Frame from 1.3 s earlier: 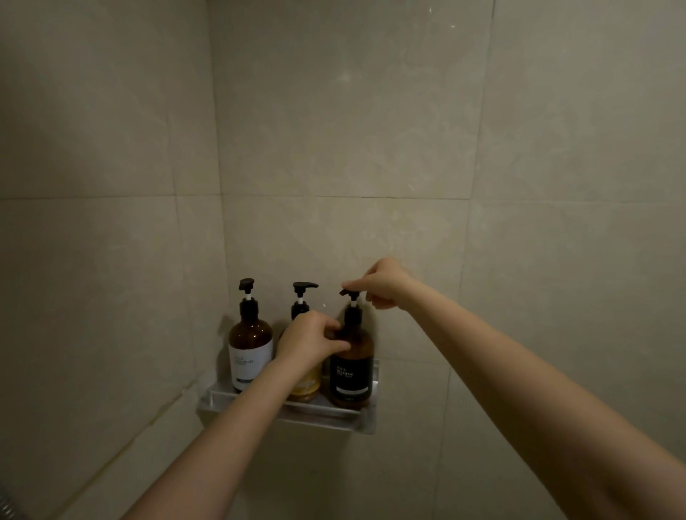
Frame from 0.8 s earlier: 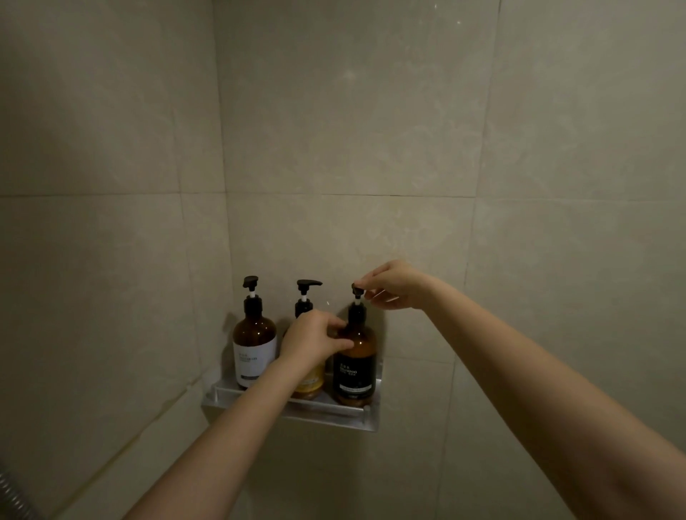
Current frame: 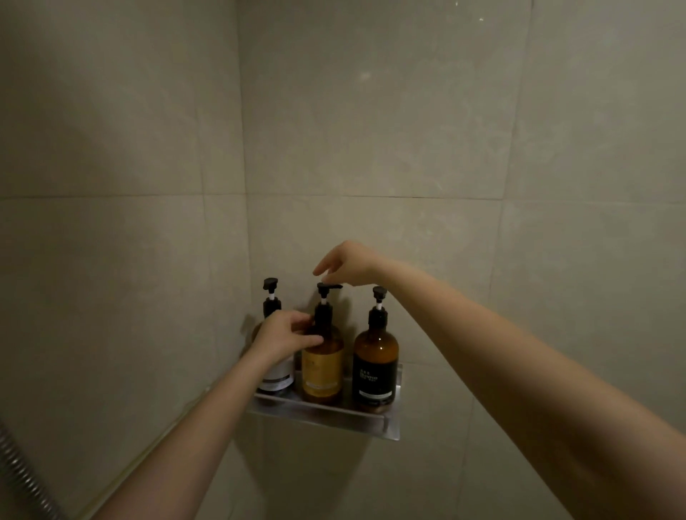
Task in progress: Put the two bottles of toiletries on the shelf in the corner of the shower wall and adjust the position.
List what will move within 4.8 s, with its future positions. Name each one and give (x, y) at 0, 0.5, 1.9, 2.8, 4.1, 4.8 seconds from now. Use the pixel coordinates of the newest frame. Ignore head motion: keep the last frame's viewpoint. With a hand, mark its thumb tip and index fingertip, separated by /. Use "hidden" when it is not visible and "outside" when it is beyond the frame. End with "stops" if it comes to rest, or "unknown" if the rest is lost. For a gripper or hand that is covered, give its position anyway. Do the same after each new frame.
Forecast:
amber pump bottle with white label: (277, 370) (277, 370) (277, 370) (264, 349) (274, 354) (278, 354)
left hand: (321, 341)/(313, 319) (320, 342)/(320, 330) (322, 336)/(312, 322) (275, 331)/(264, 317) (268, 332)/(270, 319) (269, 333)/(271, 320)
right hand: (323, 277)/(315, 271) (313, 284)/(328, 282) (317, 283)/(331, 290) (262, 277)/(268, 276) (378, 386)/(390, 349) (366, 384)/(384, 348)

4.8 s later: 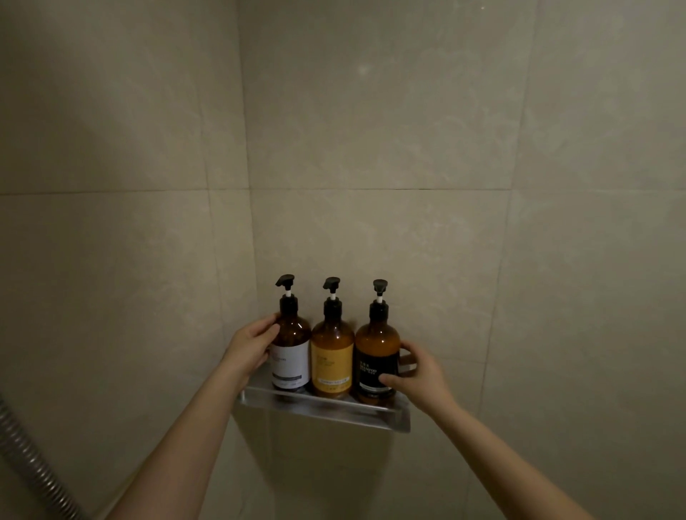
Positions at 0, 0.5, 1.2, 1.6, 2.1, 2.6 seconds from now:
right hand: (377, 377)/(393, 341) (376, 376)/(394, 341) (378, 354)/(392, 330) (378, 354)/(392, 329) (378, 354)/(392, 329) (383, 327)/(403, 302)

